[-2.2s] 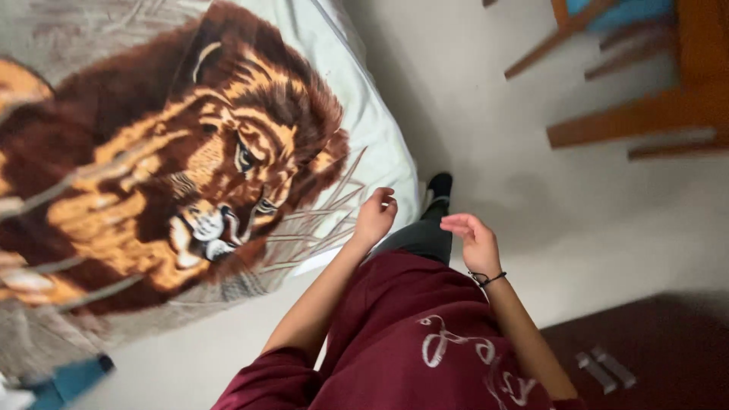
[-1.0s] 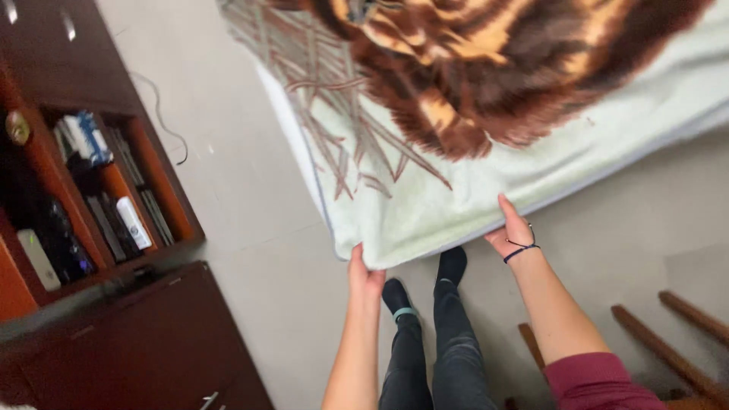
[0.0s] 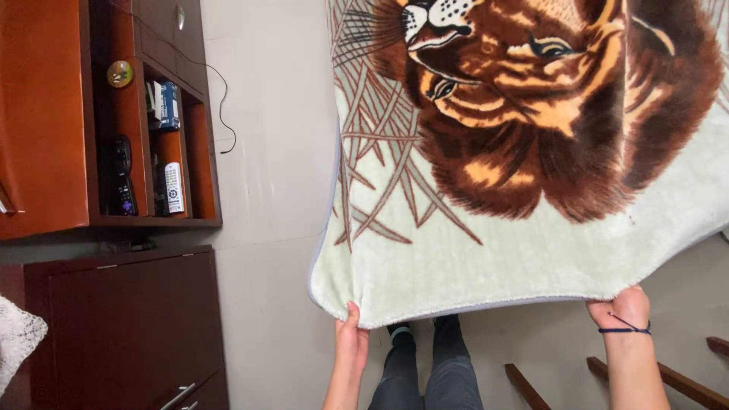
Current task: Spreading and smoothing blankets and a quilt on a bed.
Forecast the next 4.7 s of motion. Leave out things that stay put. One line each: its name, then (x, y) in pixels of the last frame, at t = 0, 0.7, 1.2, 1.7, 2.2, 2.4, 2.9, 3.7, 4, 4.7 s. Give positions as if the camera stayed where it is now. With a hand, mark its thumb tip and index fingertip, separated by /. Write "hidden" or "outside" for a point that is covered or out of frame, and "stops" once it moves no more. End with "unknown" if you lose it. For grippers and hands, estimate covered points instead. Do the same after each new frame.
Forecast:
lion-print fleece blanket: (524, 102) (532, 94) (504, 114) (427, 85) (427, 85) (427, 85) outside outside outside outside
left hand: (350, 302)/(354, 290) (362, 327)/(363, 319) (357, 316)/(356, 320) (532, 259)/(529, 257) outside/(728, 187) outside outside outside outside outside
right hand: (614, 265)/(612, 247) (605, 294)/(598, 282) (551, 305)/(549, 298) (644, 323)/(637, 311) outside outside outside outside outside outside

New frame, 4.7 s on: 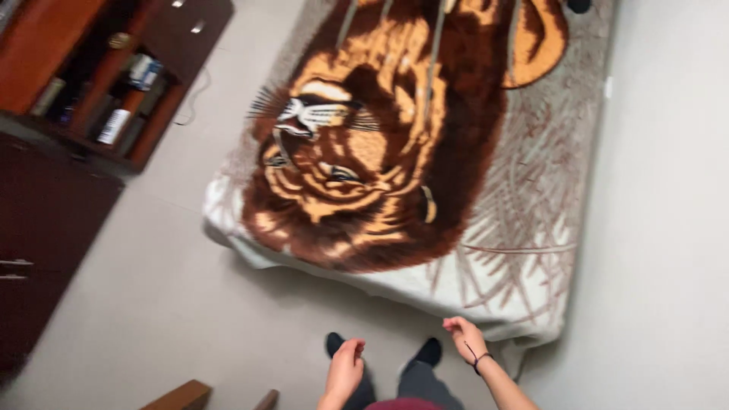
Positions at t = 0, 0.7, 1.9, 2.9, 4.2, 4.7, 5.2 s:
lion-print fleece blanket: (439, 102) (439, 102) (439, 102) (439, 102) (439, 102) outside (518, 4)
left hand: (354, 358)/(361, 344) (176, 328)/(178, 316) outside/(56, 1) outside outside outside outside
right hand: (456, 331)/(446, 324) (292, 245)/(289, 248) (183, 71)/(184, 73) outside outside outside outside

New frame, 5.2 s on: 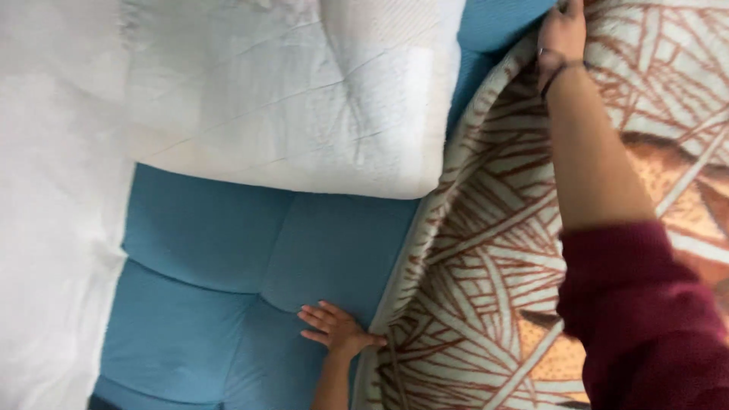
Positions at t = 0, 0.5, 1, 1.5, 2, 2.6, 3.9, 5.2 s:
lion-print fleece blanket: (683, 216) (661, 207) stops
pale patchwork quilt: (296, 85) (316, 100) (373, 350) outside outside outside outside outside
left hand: (380, 330)/(316, 304) (395, 324)/(325, 286) outside outside outside outside outside outside
right hand: (545, 15)/(548, 1) (395, 164)/(410, 151) outside outside outside outside outside unknown

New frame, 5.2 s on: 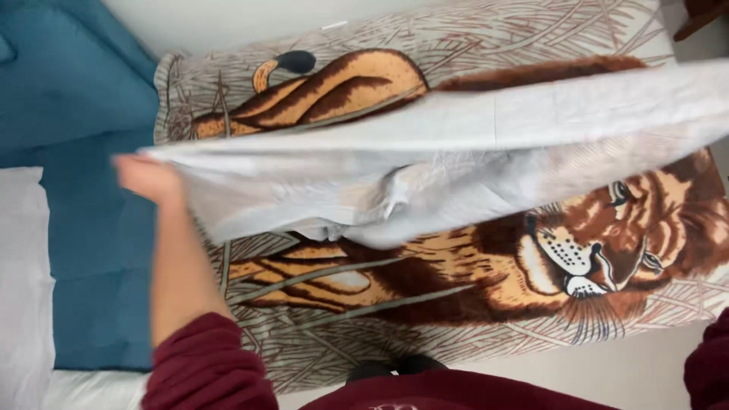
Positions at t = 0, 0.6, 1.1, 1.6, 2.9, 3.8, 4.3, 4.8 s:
pale patchwork quilt: (421, 159) (400, 228) (386, 270) (361, 275) (347, 297) (350, 294) (368, 305) (367, 299)

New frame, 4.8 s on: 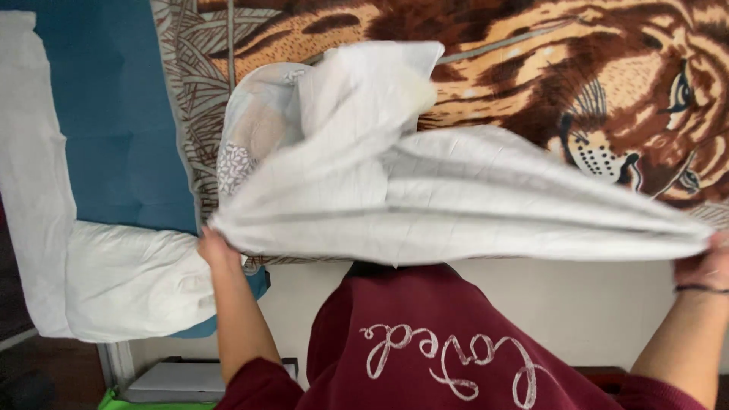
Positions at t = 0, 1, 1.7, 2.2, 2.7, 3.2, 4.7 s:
pale patchwork quilt: (387, 177) (381, 170) (375, 132) (396, 145) (407, 175) (413, 184) outside
left hand: (205, 223)/(213, 226) (336, 164)/(340, 139) (172, 101)/(162, 97) outside (153, 175)/(153, 168) (307, 250)/(291, 246) outside
right hand: (716, 224)/(699, 209) (461, 174)/(456, 166) (617, 85)/(618, 87) unknown

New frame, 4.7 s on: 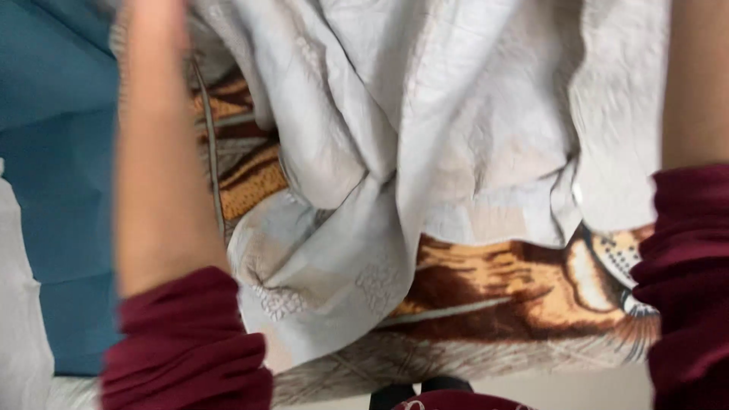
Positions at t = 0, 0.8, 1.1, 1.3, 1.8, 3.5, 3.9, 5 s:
pale patchwork quilt: (410, 137) (413, 188) (425, 178) (431, 177) (463, 172) hidden (380, 218) (387, 221)
left hand: outside (312, 277)/(304, 271) (250, 258)/(240, 260) (213, 235)/(207, 242) (406, 300)/(402, 298) unknown
right hand: (596, 32)/(571, 41) (465, 235)/(460, 237) (536, 238)/(530, 242) (654, 246)/(644, 250) (674, 259)/(664, 260) unknown

